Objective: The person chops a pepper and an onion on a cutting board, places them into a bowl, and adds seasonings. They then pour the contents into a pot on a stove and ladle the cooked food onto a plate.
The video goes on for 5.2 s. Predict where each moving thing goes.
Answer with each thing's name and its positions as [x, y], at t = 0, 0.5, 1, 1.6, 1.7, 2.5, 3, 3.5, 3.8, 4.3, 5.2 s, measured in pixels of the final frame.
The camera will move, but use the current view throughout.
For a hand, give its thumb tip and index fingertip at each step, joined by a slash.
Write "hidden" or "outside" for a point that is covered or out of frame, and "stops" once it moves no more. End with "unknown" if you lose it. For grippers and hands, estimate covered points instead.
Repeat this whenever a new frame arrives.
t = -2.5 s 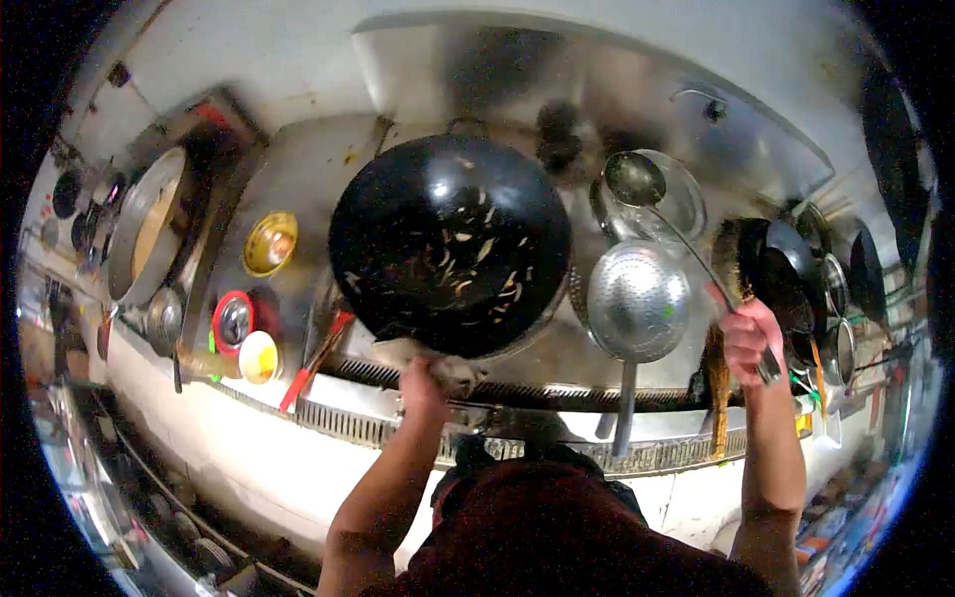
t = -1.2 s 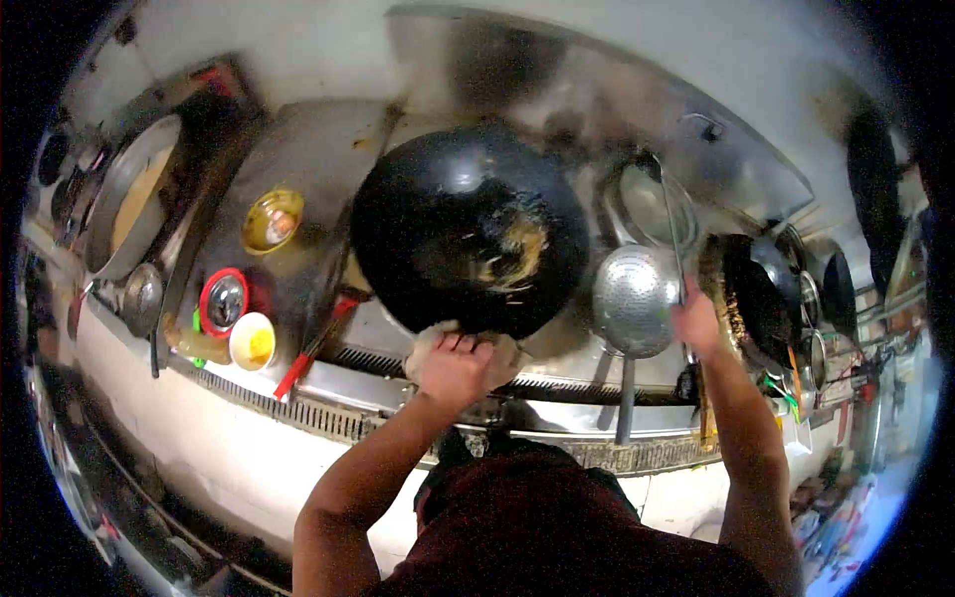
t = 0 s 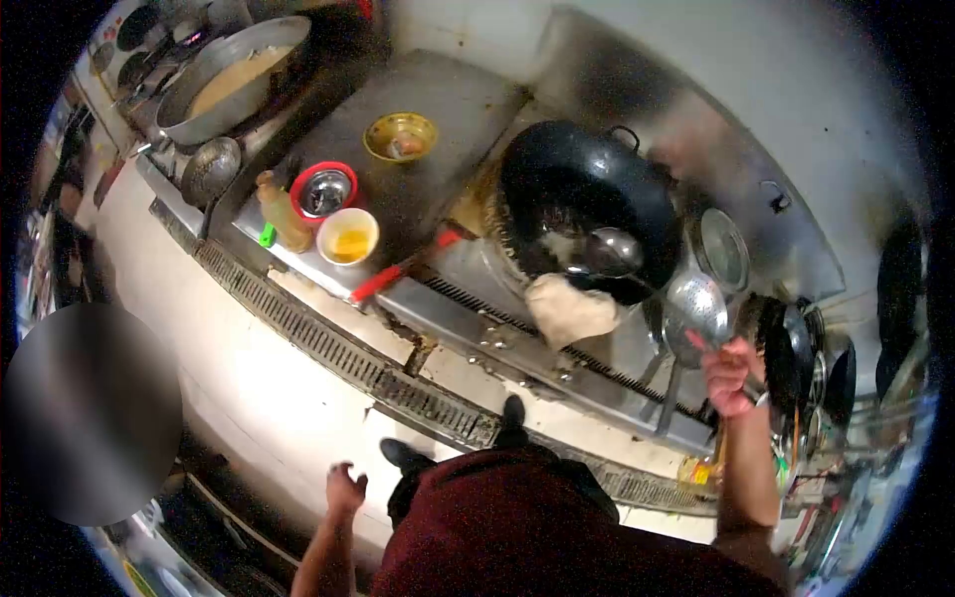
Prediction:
long metal ladle: [667, 301] [470, 290] hidden hidden hidden hidden hidden hidden hidden hidden hidden
small steel bowl: hidden hidden hidden [134, 91] [134, 91] [134, 91] [134, 91] [128, 99] [83, 170] [55, 263] [192, 240]
left hand: [363, 478]/[350, 467] [268, 477]/[260, 471] [206, 442]/[206, 441] [111, 359]/[114, 365] [106, 348]/[108, 353] [99, 296]/[101, 300] [76, 194]/[76, 195] [86, 197]/[87, 203] [82, 194]/[82, 199] [61, 254]/[63, 253] [186, 251]/[188, 248]
right hand: [732, 343]/[693, 332] [630, 370]/[633, 345] [250, 242]/[250, 231] [106, 244]/[111, 242] [109, 238]/[114, 235] [93, 185]/[95, 185] [126, 111]/[129, 107] [127, 107]/[128, 107] [88, 165]/[88, 166] [56, 251]/[55, 253] [92, 405]/[96, 413]

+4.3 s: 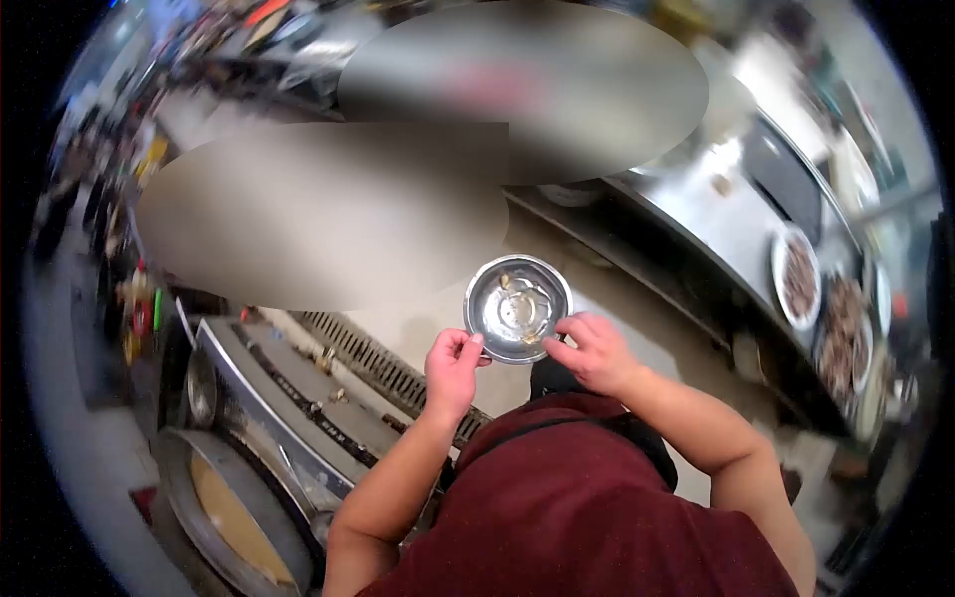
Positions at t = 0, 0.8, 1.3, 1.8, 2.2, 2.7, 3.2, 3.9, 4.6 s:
small steel bowl: [518, 307] [256, 350] [187, 232] [150, 171] [135, 132] [150, 87] [192, 43] [196, 37] [196, 37]
left hand: [477, 337]/[474, 342] [273, 343]/[275, 347] [188, 236]/[188, 241] [150, 175]/[150, 180] [134, 139]/[133, 140] [145, 91]/[144, 93] [165, 61]/[167, 61] [181, 51]/[183, 50] [181, 52]/[182, 50]
right hand: [566, 356]/[550, 343] [250, 129]/[246, 126] [182, 104]/[183, 104] [166, 96]/[168, 96] [154, 99]/[157, 99] [152, 83]/[154, 85] [184, 46]/[187, 47] [170, 59]/[173, 60] [171, 56]/[172, 58]

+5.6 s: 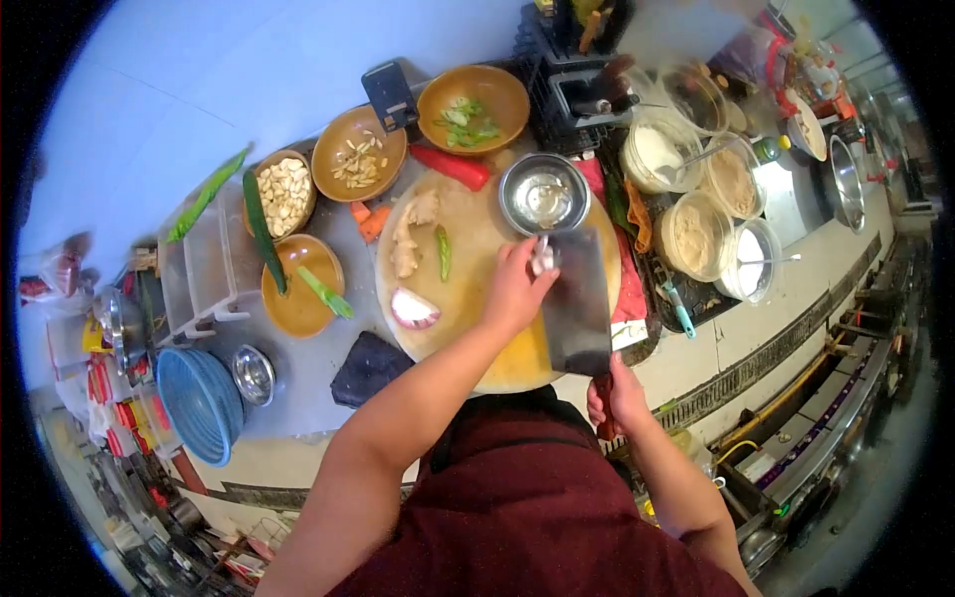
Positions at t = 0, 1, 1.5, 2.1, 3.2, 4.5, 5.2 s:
cleaver: [576, 301] [526, 321] [570, 320] [604, 300] [565, 348] [510, 311] [509, 334]
small red onion piece: [543, 257] [529, 198] stops
short green pepper piece: [443, 252] [514, 282] [547, 268] [546, 195] stops
red pepper: [451, 166] [451, 166] [451, 166] [447, 165] [504, 318] [535, 300] [530, 301]
left hand: [552, 272]/[536, 241] [492, 313]/[495, 297] [544, 282]/[537, 258] [462, 188]/[466, 177] [529, 337]/[537, 318] [502, 341]/[508, 323] [496, 339]/[501, 321]
right hand: [618, 347]/[602, 398] [573, 380]/[577, 368] [615, 360]/[605, 409] [637, 362]/[617, 403] [607, 409]/[610, 398] [556, 371]/[558, 369] [550, 388]/[557, 381]

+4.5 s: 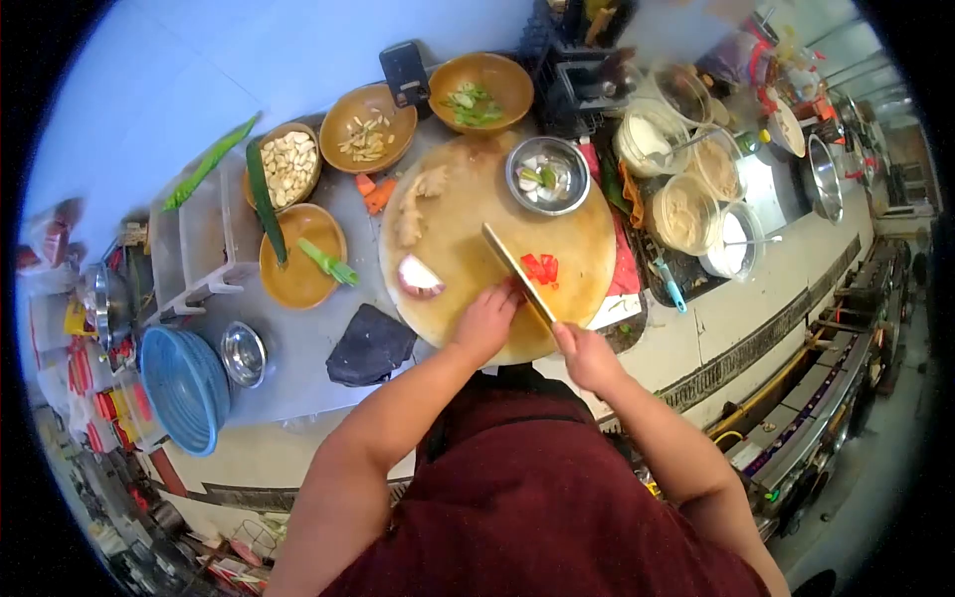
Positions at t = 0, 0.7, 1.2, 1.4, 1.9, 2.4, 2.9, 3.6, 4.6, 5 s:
cleaver: [518, 275] [516, 298] [498, 295] [517, 298] [507, 309] [485, 292] [484, 285] [588, 271] [526, 302] [503, 311]
red pepper: [537, 270] [531, 273] [527, 272] [528, 270] [527, 273] [528, 270] [523, 270] [568, 221] [549, 176] [549, 176]
large red onion wedge: [419, 276] [419, 276] [419, 276] [419, 276] [419, 276] [419, 276] [419, 276] [419, 276] [464, 283] [465, 281]
left hand: [506, 310]/[512, 291] [499, 308]/[503, 291] [481, 319]/[492, 299] [492, 318]/[499, 296] [482, 315]/[492, 299] [484, 317]/[490, 304] [485, 311]/[488, 299] [582, 213]/[571, 194] [473, 300]/[452, 266] [476, 306]/[457, 275]
right hand: [564, 331]/[564, 334] [559, 348]/[562, 345] [552, 339]/[556, 340] [555, 344]/[558, 344] [553, 348]/[559, 347] [535, 339]/[545, 342] [538, 335]/[545, 344] [618, 309]/[604, 358] [578, 362]/[574, 365] [559, 363]/[560, 357]

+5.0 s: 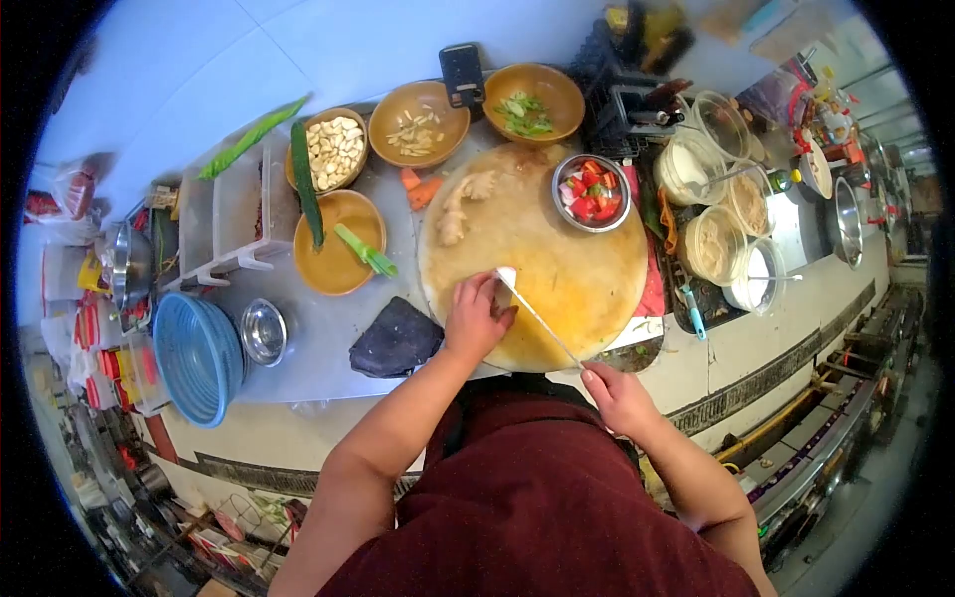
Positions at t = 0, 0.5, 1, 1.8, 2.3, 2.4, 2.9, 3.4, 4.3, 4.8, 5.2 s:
cleaver: [539, 319] [520, 313] [595, 313] [578, 325] [572, 322] [566, 327] [593, 319] [579, 335] [591, 316] [626, 283] [571, 311]
large red onion wedge: [501, 287] [464, 272] stops
left hand: [510, 312]/[496, 279] [474, 294]/[465, 265] [523, 274]/[537, 254] [549, 295]/[546, 289] [542, 300]/[536, 292] [540, 303]/[534, 295] [557, 300]/[555, 284] [553, 310]/[543, 302] [589, 275]/[579, 253] [562, 199]/[555, 185] [278, 151]/[258, 134]
right hand: [588, 375]/[587, 370] [571, 366]/[576, 360] [623, 384]/[615, 388] [612, 386]/[610, 380] [605, 380]/[602, 376] [599, 383]/[597, 380] [619, 386]/[618, 380] [614, 395]/[610, 391] [618, 354]/[604, 390] [656, 339]/[639, 375] [609, 360]/[608, 382]

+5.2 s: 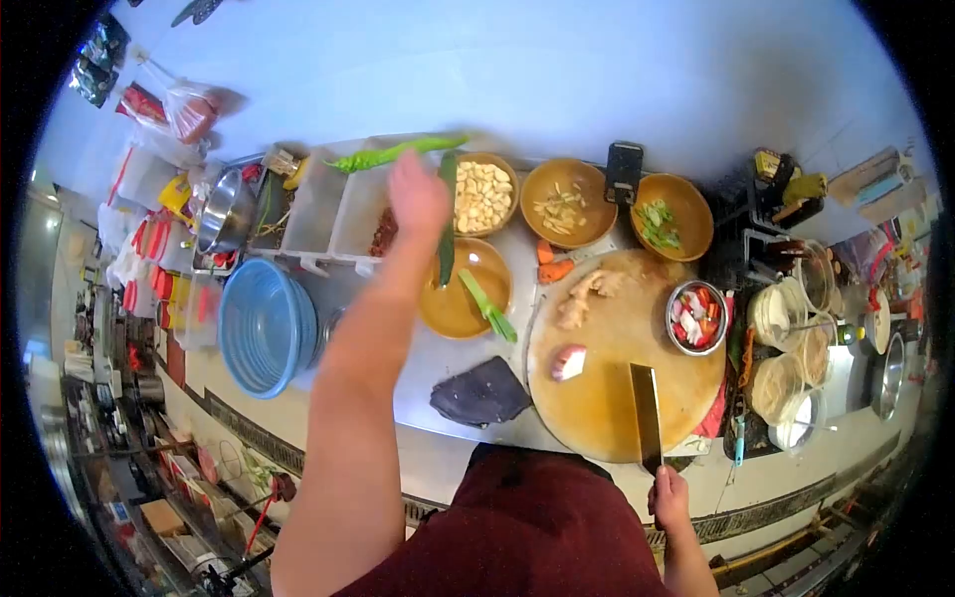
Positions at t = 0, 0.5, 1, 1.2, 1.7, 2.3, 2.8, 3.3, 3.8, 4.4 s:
cleaver: [646, 416] [651, 407] [655, 423] [657, 421] [640, 413] [626, 415] [614, 411] [602, 426] [593, 434] [589, 430]
long green pepper: [397, 151] [524, 280] [575, 406] [577, 405] [579, 404] [575, 402] [602, 397] [597, 401] [595, 404] [610, 397]
left hand: [437, 182]/[422, 157] [499, 293]/[527, 268] [609, 416]/[626, 395] [613, 409]/[624, 394] [607, 410]/[615, 400] [596, 415]/[605, 402] [585, 423]/[590, 413] [574, 430]/[577, 423] [561, 432]/[570, 422] [539, 424]/[549, 412]
right hand: [663, 467]/[655, 485] [662, 460]/[651, 480] [678, 477]/[674, 473] [679, 473]/[678, 466] [663, 461]/[662, 457] [649, 464]/[648, 462] [642, 462]/[640, 459] [629, 476]/[630, 472] stops

